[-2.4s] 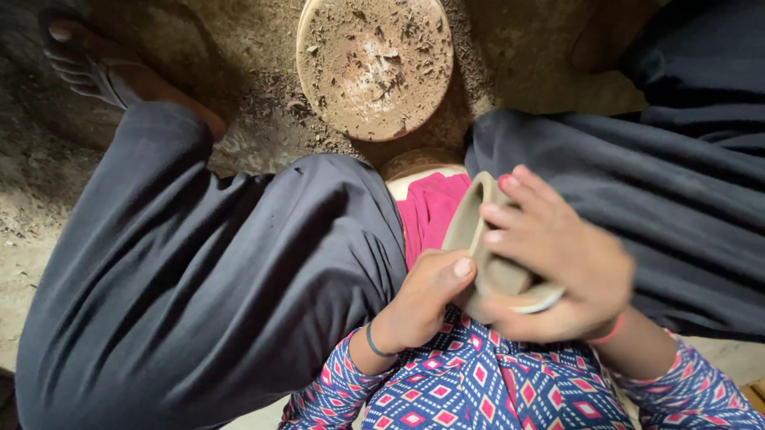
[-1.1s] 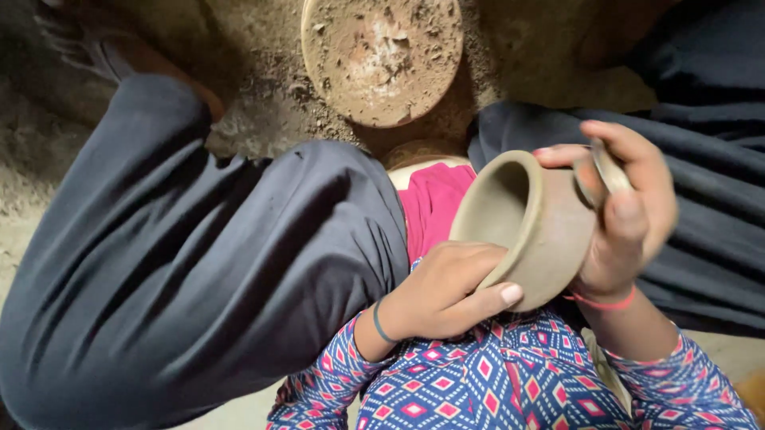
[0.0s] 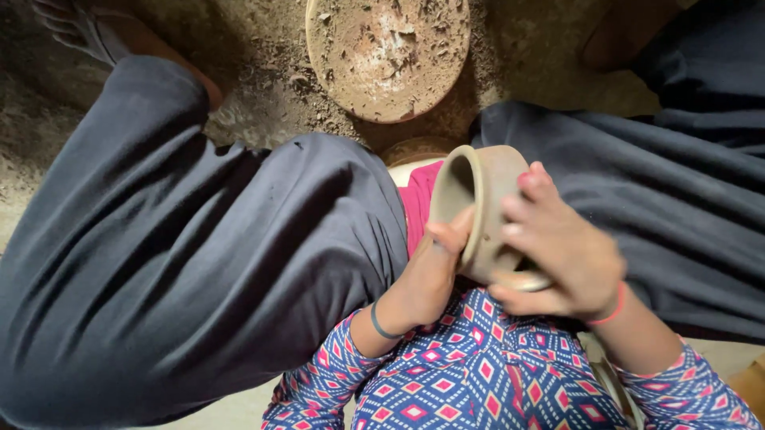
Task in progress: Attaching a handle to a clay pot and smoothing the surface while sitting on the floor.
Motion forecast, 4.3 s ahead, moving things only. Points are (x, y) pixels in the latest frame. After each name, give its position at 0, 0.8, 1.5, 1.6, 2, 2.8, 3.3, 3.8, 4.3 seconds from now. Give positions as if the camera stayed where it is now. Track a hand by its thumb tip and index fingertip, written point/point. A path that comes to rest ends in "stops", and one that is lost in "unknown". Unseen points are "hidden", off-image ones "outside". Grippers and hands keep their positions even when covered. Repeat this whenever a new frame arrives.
smooth grey-brown clay pot: (480, 213) (484, 213) (502, 224) (489, 221) (479, 216) (522, 242) (486, 202) (462, 196) (468, 205)
metal ring scraper: (522, 268) (560, 215) (590, 238) (545, 277) (537, 261) (572, 174) (541, 263) (515, 224) (532, 205)
left hand: (434, 228)/(503, 196) (449, 234)/(510, 204) (499, 262)/(508, 259) (475, 257)/(516, 234) (440, 245)/(507, 211) (529, 316)/(515, 298) (508, 250)/(511, 227) (480, 270)/(498, 234) (492, 265)/(498, 244)
right hand: (493, 287)/(509, 225) (534, 238)/(545, 166) (556, 231)/(564, 173) (507, 292)/(540, 229) (502, 276)/(526, 209) (605, 172)/(549, 142) (510, 264)/(564, 207) (480, 221)/(526, 163) (504, 199)/(529, 151)

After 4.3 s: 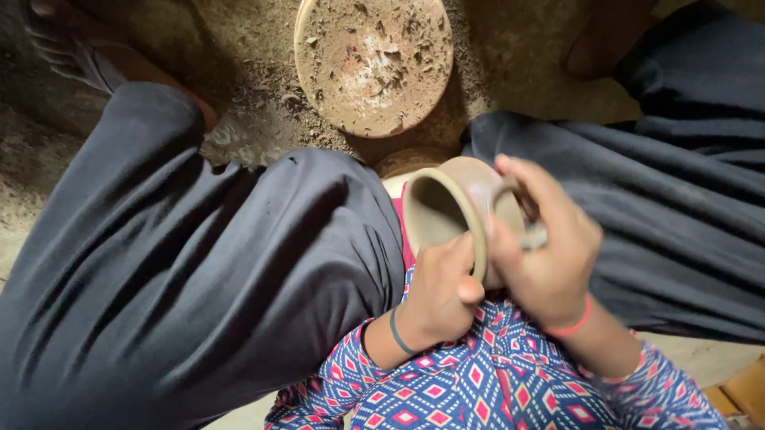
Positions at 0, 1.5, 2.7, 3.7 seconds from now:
smooth grey-brown clay pot: (457, 217) (463, 227) (418, 211) hidden
metal ring scraper: (518, 216) (507, 221) (451, 347) hidden
left hand: (480, 277)/(489, 254) (446, 258)/(494, 226) (355, 195)/(414, 176) outside
right hand: (491, 211)/(513, 164) (468, 236)/(499, 169) (452, 335)/(432, 308) (557, 42)/(563, 37)

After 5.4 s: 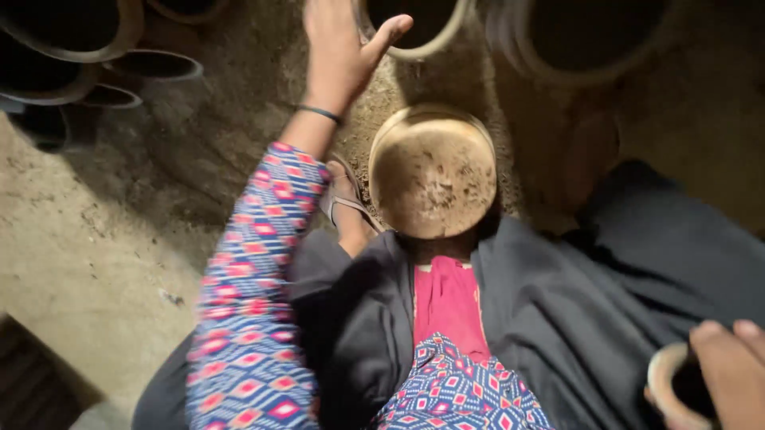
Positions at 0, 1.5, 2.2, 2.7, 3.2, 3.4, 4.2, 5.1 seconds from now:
pinkish clay pot with rough rim: (414, 21) (444, 359) (380, 337) (405, 341) outside outside outside outside
metal ring scraper: (679, 385) (520, 328) (454, 228) (574, 267) outside outside outside outside
left hand: (415, 25)/outside (377, 361)/(414, 344) (328, 354)/(343, 308) (333, 351)/(375, 309) outside/(443, 395) outside/(444, 418) outside/(459, 398) outside
right hand: (668, 369)/(700, 341) (511, 327)/(531, 306) (458, 226)/(450, 204) (555, 269)/(587, 242) outside outside outside outside

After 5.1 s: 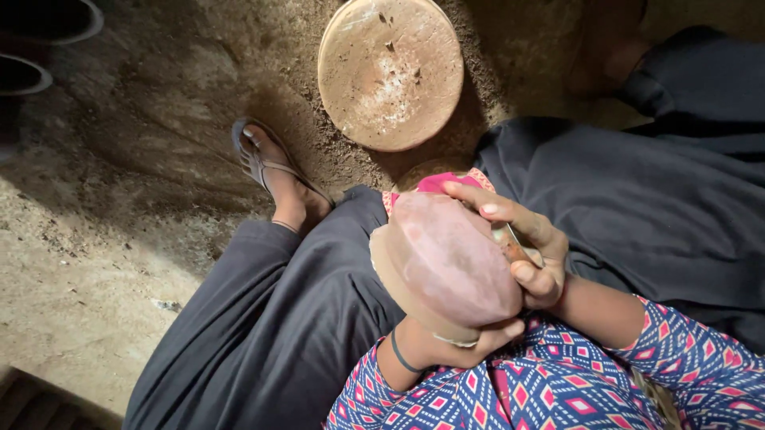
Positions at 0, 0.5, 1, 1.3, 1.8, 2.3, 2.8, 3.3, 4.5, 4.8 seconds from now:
pinkish clay pot with rough rim: (445, 265) (472, 261) (448, 253) (456, 273) (454, 255) (443, 246) (456, 267) (448, 261) (447, 258) (448, 267)
metal ring scraper: (518, 245) (524, 271) (531, 299) (538, 293) (492, 205) (552, 263) (529, 293) (534, 298) (532, 283) (523, 286)
left hand: (517, 331)/(513, 256) (497, 299)/(521, 265) (388, 266)/(445, 212) (484, 363)/(480, 241) (513, 337)/(507, 244) (346, 275)/(426, 200) (390, 287)/(439, 204) (368, 270)/(440, 233) (384, 286)/(446, 224) (419, 324)/(455, 230)
right hand: (519, 265)/(485, 210) (466, 194)/(429, 183) (509, 307)/(499, 252) (526, 307)/(502, 253) (485, 220)/(458, 182) (532, 278)/(526, 211) (531, 325)/(498, 258) (525, 321)/(498, 254) (534, 311)/(498, 246) (525, 311)/(484, 251)

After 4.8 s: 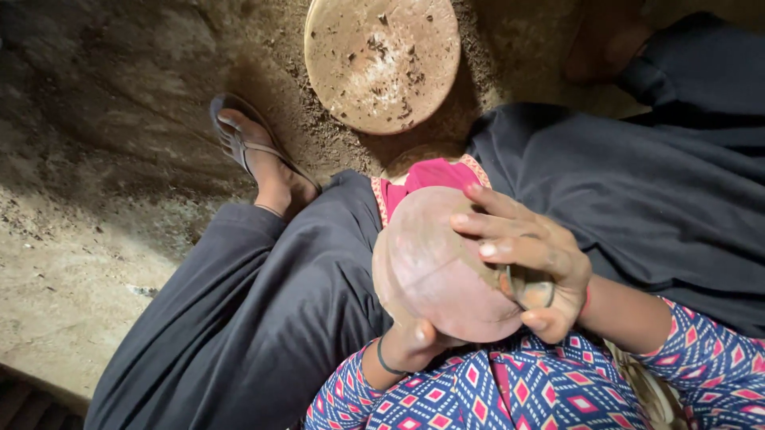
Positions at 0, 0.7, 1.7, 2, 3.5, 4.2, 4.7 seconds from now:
pinkish clay pot with rough rim: (447, 264) (440, 247) (454, 252) (469, 236) (449, 243) (453, 242) (456, 232)
metal ring scraper: (527, 285) (528, 289) (538, 174) (539, 162) (454, 276) (462, 273) (467, 274)
left hand: (417, 326)/(453, 225) (382, 252)/(446, 206) (416, 277)/(465, 195) (422, 253)/(455, 230) (412, 249)/(478, 232) (469, 334)/(478, 238) (483, 316)/(477, 231)
right hand: (528, 312)/(486, 248) (519, 314)/(495, 243) (520, 192)/(510, 132) (524, 167)/(515, 117) (434, 285)/(440, 222) (441, 273)/(443, 220) (454, 281)/(444, 225)

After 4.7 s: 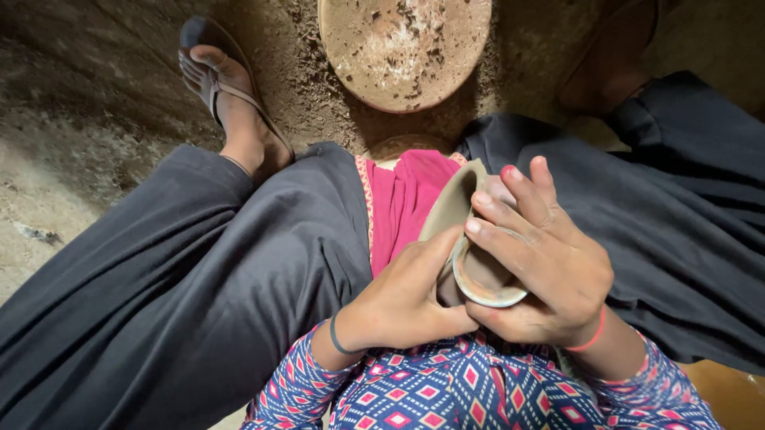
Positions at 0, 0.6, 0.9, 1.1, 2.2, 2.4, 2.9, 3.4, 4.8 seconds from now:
pinkish clay pot with rough rim: (469, 227) (465, 219) (478, 232) (481, 233) (483, 228) (477, 227) (470, 228) (450, 218) (477, 228)
metal ring scraper: (490, 271) (497, 255) (535, 273) (539, 275) (585, 289) (520, 308) (493, 146) (493, 192) (507, 273)
left hand: (484, 316)/(490, 229) (482, 301)/(479, 229) (491, 305)/(488, 228) (488, 303)/(490, 230) (465, 283)/(465, 181) (438, 249)/(459, 201) (488, 315)/(476, 285) (475, 245)/(457, 200) (455, 260)/(487, 272)
right hand: (469, 277)/(478, 216) (483, 271)/(489, 207) (515, 278)/(520, 225) (517, 281)/(521, 228) (526, 289)/(565, 233) (479, 313)/(524, 264) (510, 150)/(471, 131) (477, 183)/(468, 139) (466, 284)/(506, 211)

